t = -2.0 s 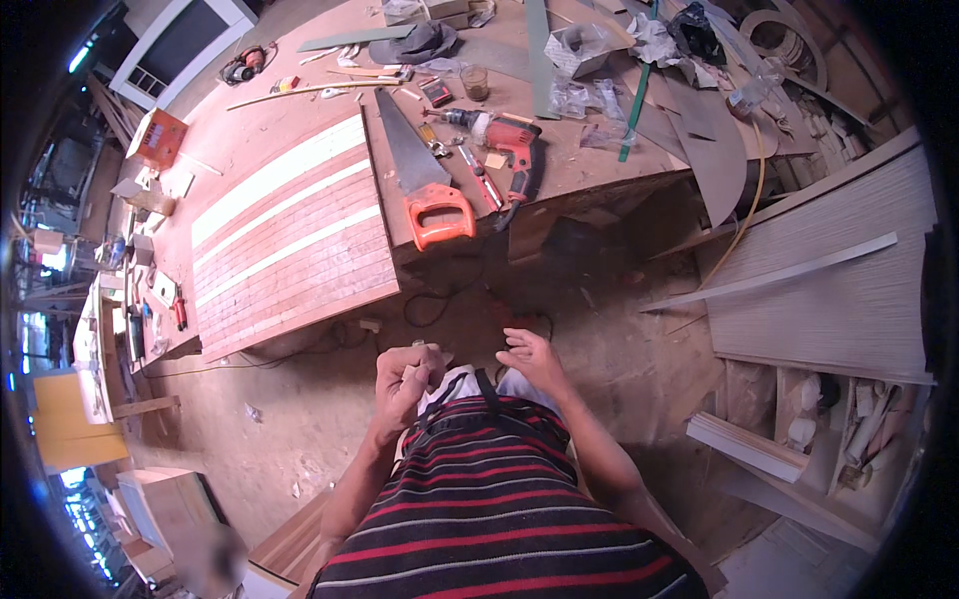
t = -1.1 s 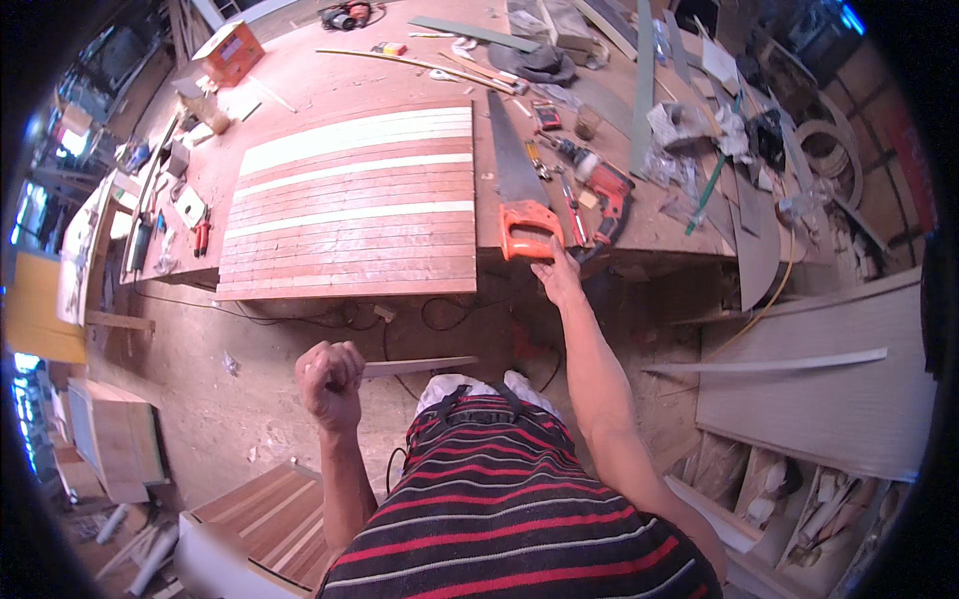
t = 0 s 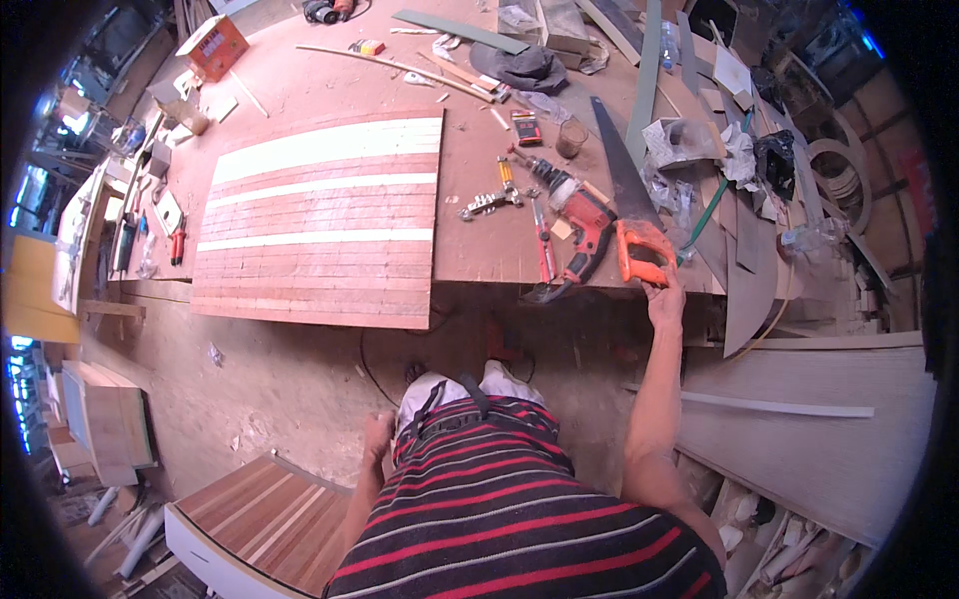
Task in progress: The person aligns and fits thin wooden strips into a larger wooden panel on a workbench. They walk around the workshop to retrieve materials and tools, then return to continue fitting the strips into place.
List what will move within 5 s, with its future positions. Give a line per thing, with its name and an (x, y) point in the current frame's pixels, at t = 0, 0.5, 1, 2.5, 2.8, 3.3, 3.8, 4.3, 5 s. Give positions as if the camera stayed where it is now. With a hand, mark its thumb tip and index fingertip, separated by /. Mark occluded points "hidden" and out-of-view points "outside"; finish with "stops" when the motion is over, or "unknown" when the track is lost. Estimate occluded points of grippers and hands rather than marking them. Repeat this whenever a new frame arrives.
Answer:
crumpled clear plastic bag: (671, 198) (671, 198) (671, 198) (671, 198) (658, 183) (702, 184) (702, 184) (702, 184) hidden
small open cardboard box: (683, 142) (683, 142) (683, 142) (715, 163) (710, 161) (710, 161) (710, 161) (710, 161) hidden
left hand: (393, 413)/(393, 425) (404, 415)/(408, 430) (409, 398)/(413, 410) (394, 433)/(400, 450) (395, 418)/(400, 435) (410, 417)/(413, 433) (392, 412)/(403, 425) (339, 418)/(352, 426) (191, 434)/(208, 440)
right hand: (672, 265)/(664, 261) (671, 262)/(665, 264) (683, 261)/(684, 266) (679, 192)/(695, 178) (664, 202)/(667, 194) (746, 191)/(771, 191) (519, 334)/(520, 321) (421, 343)/(417, 332) (229, 386)/(235, 373)

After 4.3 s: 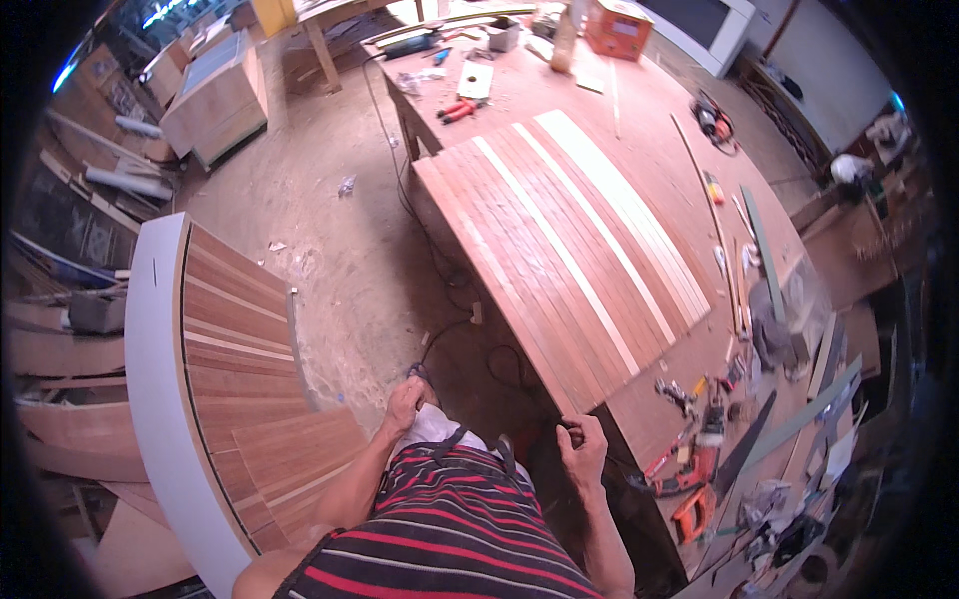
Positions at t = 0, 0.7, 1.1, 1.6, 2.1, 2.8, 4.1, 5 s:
thin wooden strip: hidden hidden hidden (295, 224) (297, 180) (303, 127) (374, 105) (419, 96)
left hand: (420, 383)/(419, 399) (299, 239)/(307, 262) (301, 254)/(303, 269) (336, 179)/(334, 191) (370, 127)/(358, 135) (392, 108)/(380, 119) (403, 114)/(416, 116) (437, 123)/(447, 121)
right hand: (560, 429)/(566, 420) (375, 256)/(387, 251) (488, 255)/(479, 259) (516, 255)/(517, 261) (518, 258)/(513, 268) (485, 208)/(483, 225) (456, 134)/(458, 150) (493, 217)/(493, 227)

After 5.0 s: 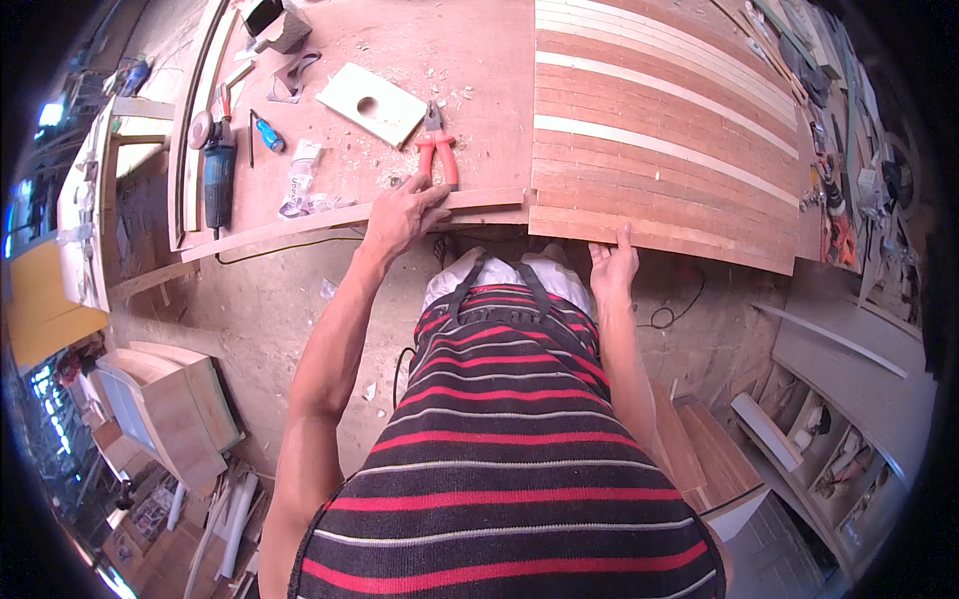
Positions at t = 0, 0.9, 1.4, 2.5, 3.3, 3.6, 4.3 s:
thin wooden strip: (367, 213) (362, 231) (385, 224) (384, 222) (380, 223) (378, 223) (387, 233)
left hand: (443, 209)/(446, 190) (469, 234)/(468, 216) (475, 230)/(474, 211) (478, 229)/(484, 208) (478, 228)/(484, 210) (482, 229)/(488, 213) (486, 239)/(492, 220)
right hand: (628, 223)/(617, 219) (639, 240)/(635, 235) (637, 241)/(632, 236) (637, 242)/(627, 237) (564, 228)/(562, 221) (558, 231)/(562, 226) (557, 238)/(561, 235)

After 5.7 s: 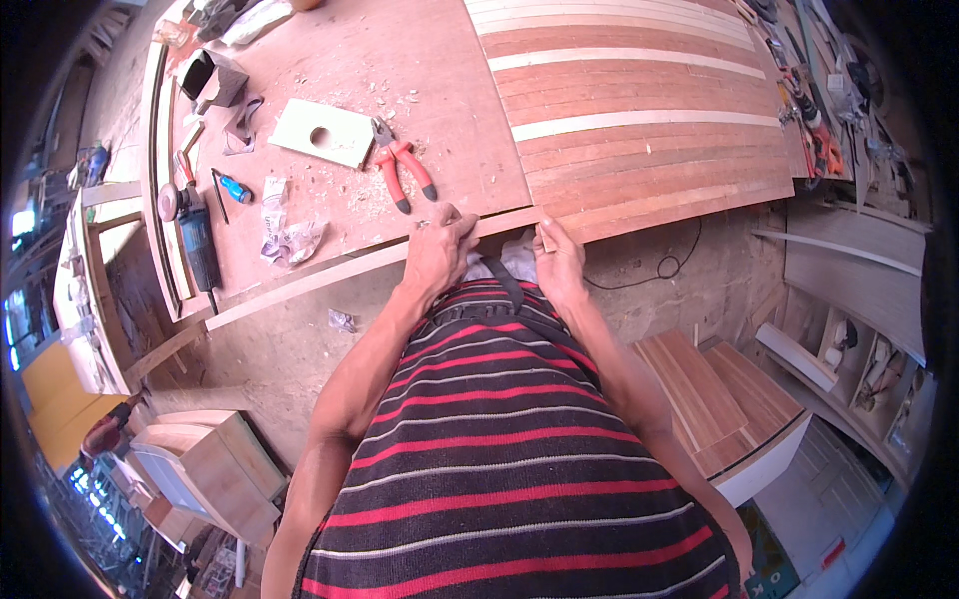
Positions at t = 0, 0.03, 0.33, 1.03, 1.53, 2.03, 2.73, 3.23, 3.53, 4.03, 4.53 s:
thin wooden strip: (372, 259) (372, 259) (373, 253) (376, 247) (373, 244) (375, 235) (376, 223) (387, 222) (385, 227) (368, 243) (366, 244)
left hand: (475, 240)/(475, 222) (475, 242)/(476, 223) (473, 235)/(475, 216) (463, 226)/(470, 207) (462, 227)/(466, 206) (459, 224)/(466, 204) (456, 221)/(464, 201) (455, 223)/(463, 205) (456, 224)/(465, 206) (468, 229)/(473, 211) (470, 228)/(474, 210)
right hand: (547, 220)/(549, 215) (548, 222)/(550, 216) (546, 220)/(554, 209) (537, 214)/(539, 214) (530, 216)/(533, 210) (523, 203)/(521, 202) (524, 199)/(523, 205) (522, 199)/(522, 202) (522, 200)/(521, 202) (538, 208)/(539, 206) (537, 210)/(537, 207)

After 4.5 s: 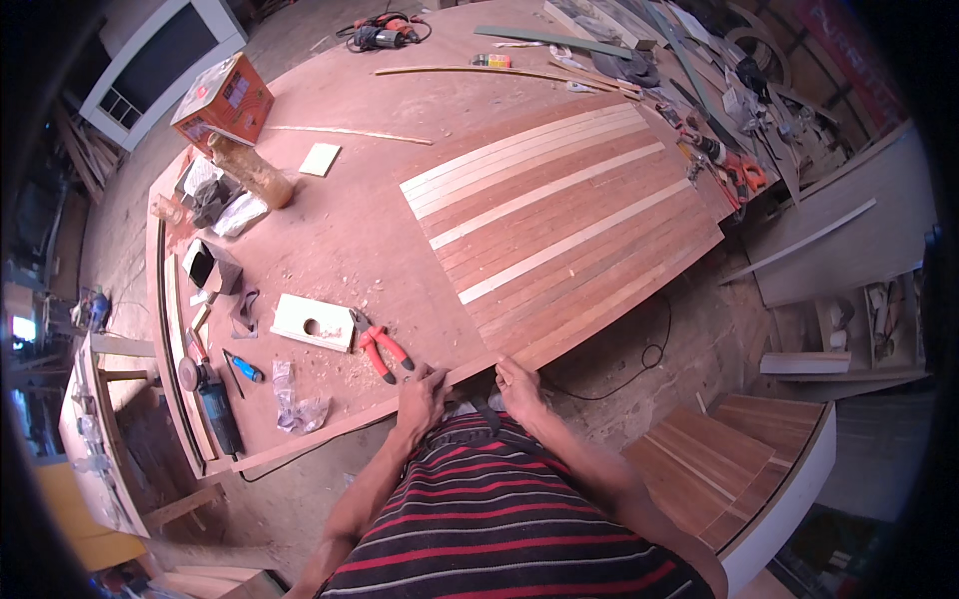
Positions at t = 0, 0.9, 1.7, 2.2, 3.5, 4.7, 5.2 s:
thin wooden strip: (367, 415) (366, 420) (348, 321) (369, 325) (283, 277) hidden hidden
left hand: (449, 389)/(448, 373) (444, 375)/(441, 366) (440, 325)/(445, 313) (480, 346)/(481, 339) (312, 565)/(311, 563) (172, 494)/(174, 493) (164, 423)/(169, 426)
right hand: (501, 359)/(502, 357) (502, 391)/(507, 374) (595, 380)/(599, 387) (577, 372)/(578, 378) (339, 467)/(345, 456) (218, 454)/(220, 455) (185, 384)/(186, 386)

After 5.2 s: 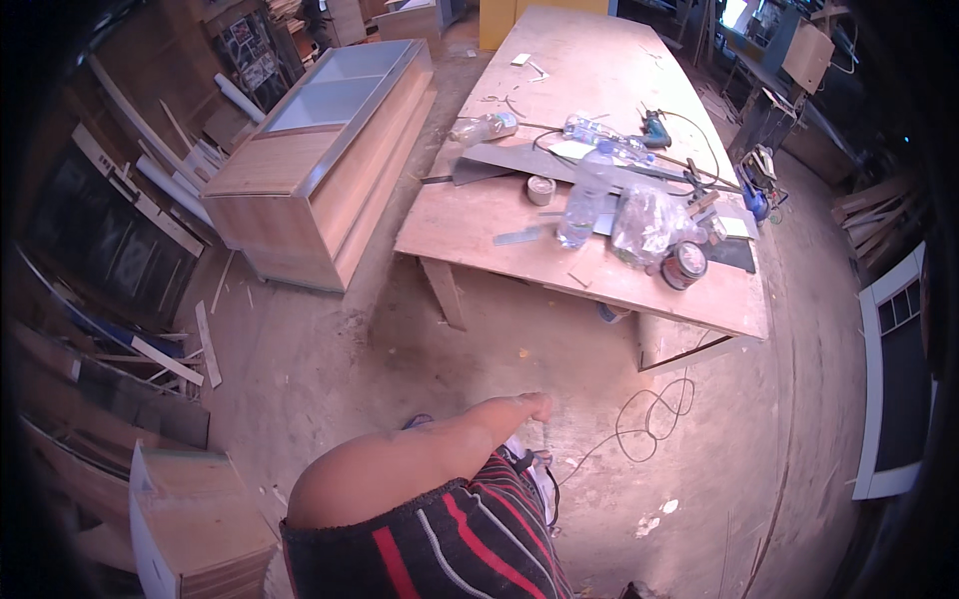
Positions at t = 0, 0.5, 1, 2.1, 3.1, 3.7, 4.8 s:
left hand: (547, 422)/(541, 416) (637, 431)/(630, 424) (722, 421)/(717, 417) (764, 365)/(757, 372) (797, 288)/(793, 291) (821, 254)/(814, 263) (810, 185)/(806, 187)
right hand: (553, 541)/(549, 543) (666, 513)/(664, 513) (701, 515)/(699, 516) (811, 426)/(809, 425) (820, 346)/(819, 350) (839, 251)/(838, 253) (838, 241)/(836, 241)

